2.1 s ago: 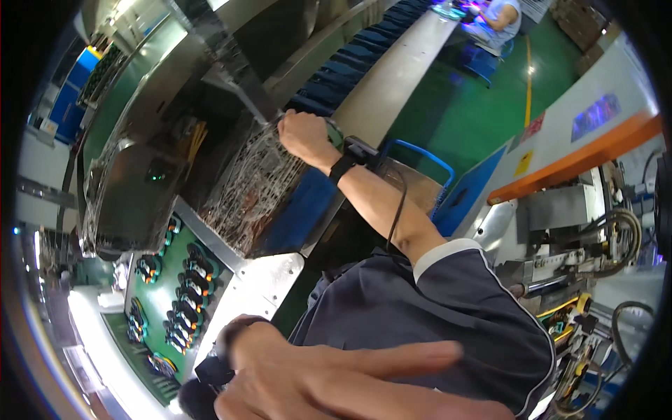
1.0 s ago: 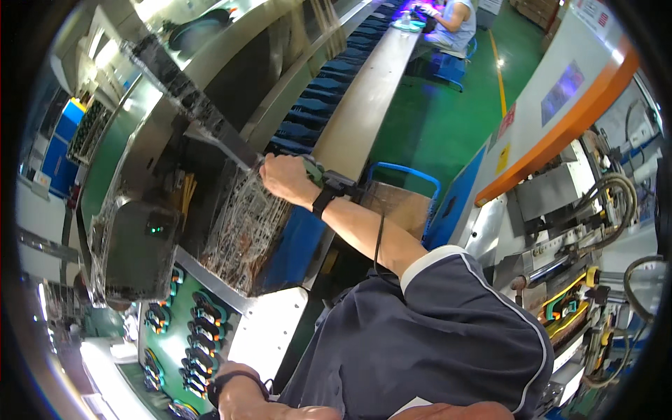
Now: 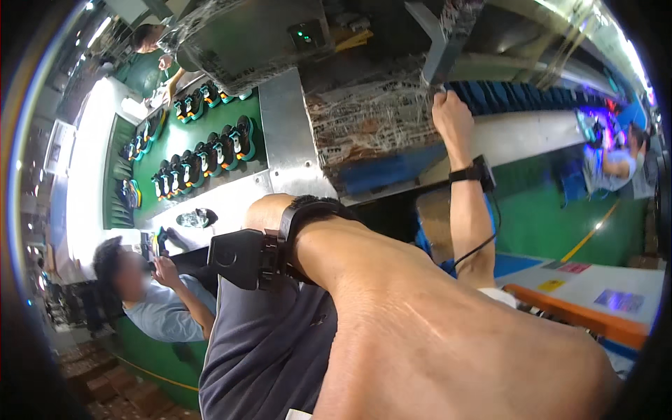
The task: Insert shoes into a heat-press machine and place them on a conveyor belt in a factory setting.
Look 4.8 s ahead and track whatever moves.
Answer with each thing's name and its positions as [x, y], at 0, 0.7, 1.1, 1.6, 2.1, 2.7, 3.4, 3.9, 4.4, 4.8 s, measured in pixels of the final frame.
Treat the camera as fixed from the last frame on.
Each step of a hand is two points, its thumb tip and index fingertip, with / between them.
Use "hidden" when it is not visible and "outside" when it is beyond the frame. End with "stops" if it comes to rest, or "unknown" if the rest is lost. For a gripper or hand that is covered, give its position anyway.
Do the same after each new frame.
black sneaker with teal and yellow sole: outside outside outside outside outside outside outside [335, 8] [362, 38] [400, 96]
left hand: [172, 269]/[165, 265] outside/[487, 385] outside/[529, 417] unknown
right hand: [440, 94]/[445, 103] [451, 102]/[457, 110] [446, 101]/[452, 110] [449, 97]/[456, 106] [449, 103]/[456, 105] outside outside [407, 74]/[416, 27] [380, 105]/[391, 80] [415, 108]/[428, 83]

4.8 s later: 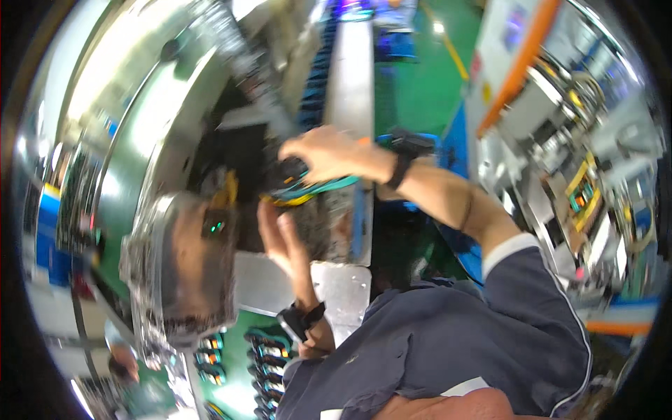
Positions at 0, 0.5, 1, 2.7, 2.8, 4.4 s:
black sneaker with teal and yellow sole: [310, 181] [565, 175] [618, 244] [587, 198] [587, 198] hidden
black sneaker with teal and yellow sole: [580, 199] [580, 199] [588, 188] [432, 287] [422, 292] [247, 362]
left hand: [283, 216]/[265, 203] [489, 181]/[481, 162] [582, 198]/[571, 184] [429, 294]/[422, 290] [418, 300]/[412, 296] [290, 306]/[295, 293]
right hand: [310, 176]/[290, 155] [525, 202]/[538, 159] [608, 258]/[617, 254] [505, 208]/[504, 203] [507, 199]/[506, 194] [100, 176]/[84, 165]

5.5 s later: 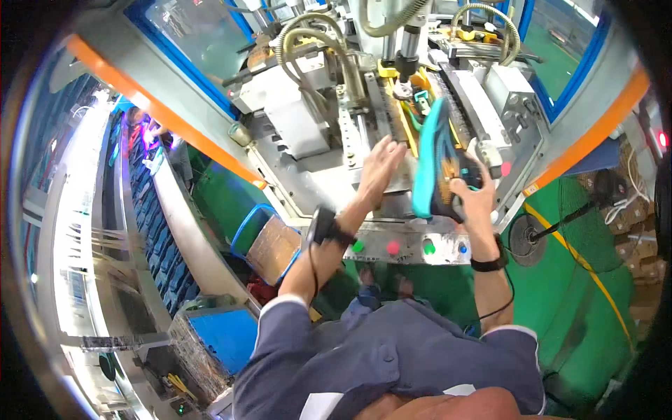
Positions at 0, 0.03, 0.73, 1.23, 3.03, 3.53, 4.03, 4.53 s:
black sneaker with teal sole: [441, 163] [446, 156] [416, 90] [375, 114] hidden hidden hidden hidden
black sneaker with teal sole: [421, 105] [421, 105] [358, 130] [255, 258] outside outside hidden hidden
black sneaker with teal and yellow sole: hidden hidden hidden hidden hidden outside [171, 381] [354, 201]
left hand: [396, 148]/[387, 139] [400, 137]/[392, 131] [362, 149]/[364, 147] [266, 293]/[263, 286] [319, 419]/outside outside [186, 403]/[185, 362] [350, 225]/[340, 202]
right hand: [448, 182]/[459, 157] [458, 177]/[468, 153] [419, 77]/[432, 71] [369, 105]/[377, 91] outside [129, 417]/[121, 413] [121, 359]/[116, 353] [368, 213]/[377, 179]

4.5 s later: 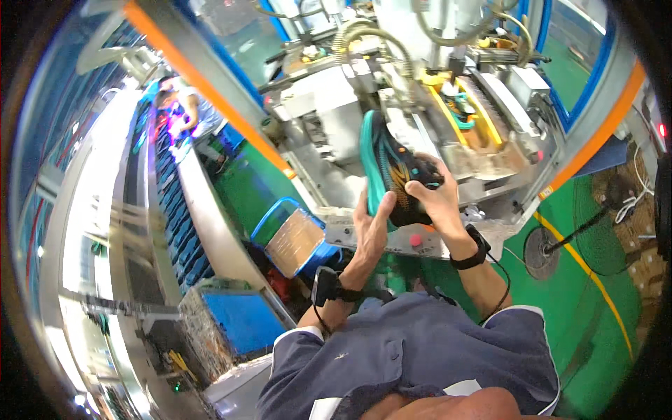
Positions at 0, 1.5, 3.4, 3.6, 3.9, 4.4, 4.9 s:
black sneaker with teal and yellow sole: [395, 173] [416, 111] hidden hidden hidden hidden hidden
black sneaker with teal sole: [458, 107] [282, 223] outside outside outside hidden hidden
black sneaker with teal sole: hidden hidden hidden hidden [136, 411] [133, 351] [350, 205]
left hand: [391, 192]/[381, 176] [285, 266]/[283, 266] [302, 407]/[307, 417] [302, 408]/[308, 418] [302, 408]/[306, 418] [214, 368]/[206, 339] [342, 215]/[336, 194]
right hand: [407, 184]/[416, 157] [413, 105]/[420, 88] unknown

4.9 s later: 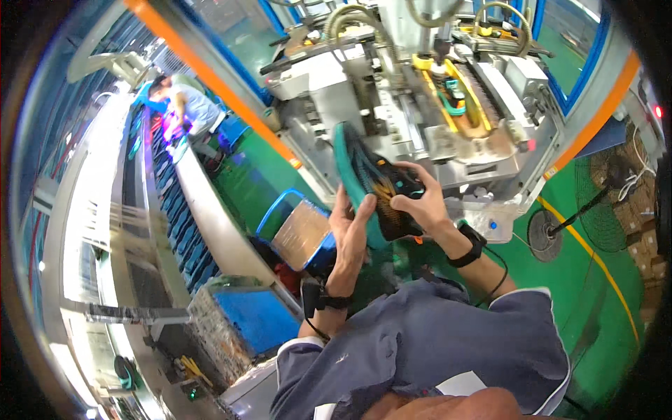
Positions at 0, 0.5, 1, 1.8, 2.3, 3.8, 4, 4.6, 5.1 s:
black sneaker with teal sole: [376, 187] [507, 134] [464, 85] [417, 96] [417, 96] hidden hidden hidden hidden
black sneaker with teal and yellow sole: [450, 92] [427, 89] [412, 106] [329, 257] [329, 341] outside stops
black sneaker with teal and yellow sole: hidden hidden hidden hidden hidden outside [155, 419] [355, 196] [511, 141]
left hand: [369, 197]/[358, 178] [436, 96]/[419, 98] [408, 116]/[410, 117] [333, 268]/[331, 268] [333, 347]/[331, 344] [282, 387]/[288, 383] [234, 405]/[238, 376] [353, 212]/[339, 191] [449, 101]/[433, 99]
right hand: [394, 203]/[397, 168] [518, 143]/[528, 129] [467, 75]/[480, 71] [381, 190]/[379, 188] [337, 206]/[331, 202] [138, 413]/outside [132, 382]/[119, 402] [384, 222]/[378, 174] [519, 152]/[529, 140]

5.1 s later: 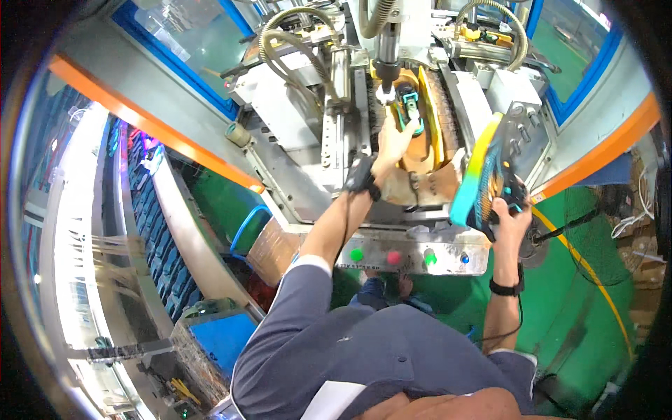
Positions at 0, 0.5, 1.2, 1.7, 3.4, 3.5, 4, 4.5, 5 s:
black sneaker with teal and yellow sole: [489, 178] [493, 105] [373, 110] [379, 115] hidden hidden hidden hidden hidden
black sneaker with teal sole: [407, 107] [394, 117] [272, 286] [297, 357] outside outside hidden hidden hidden
black sneaker with teal and yellow sole: hidden hidden hidden hidden [135, 413] [132, 411] [230, 336] [440, 182] [504, 157]
black sneaker with teal sole: hidden hidden hidden hidden hidden hidden hidden [437, 112] [392, 101]
left hand: [417, 121]/[401, 117] [393, 122]/[392, 120] [277, 305]/[276, 297] [303, 357]/[306, 353] [272, 415]/[273, 413] [264, 412]/[265, 404] [215, 353]/[237, 324] [405, 174]/[392, 157] [403, 114]/[384, 107]
right hand: [496, 199]/[512, 180] [492, 102]/[504, 97] [364, 142]/[364, 129] [347, 230]/[343, 227] [109, 397]/[105, 390] [104, 392]/[101, 385] [197, 281]/[193, 263] [451, 199]/[465, 172] [515, 167]/[528, 151]

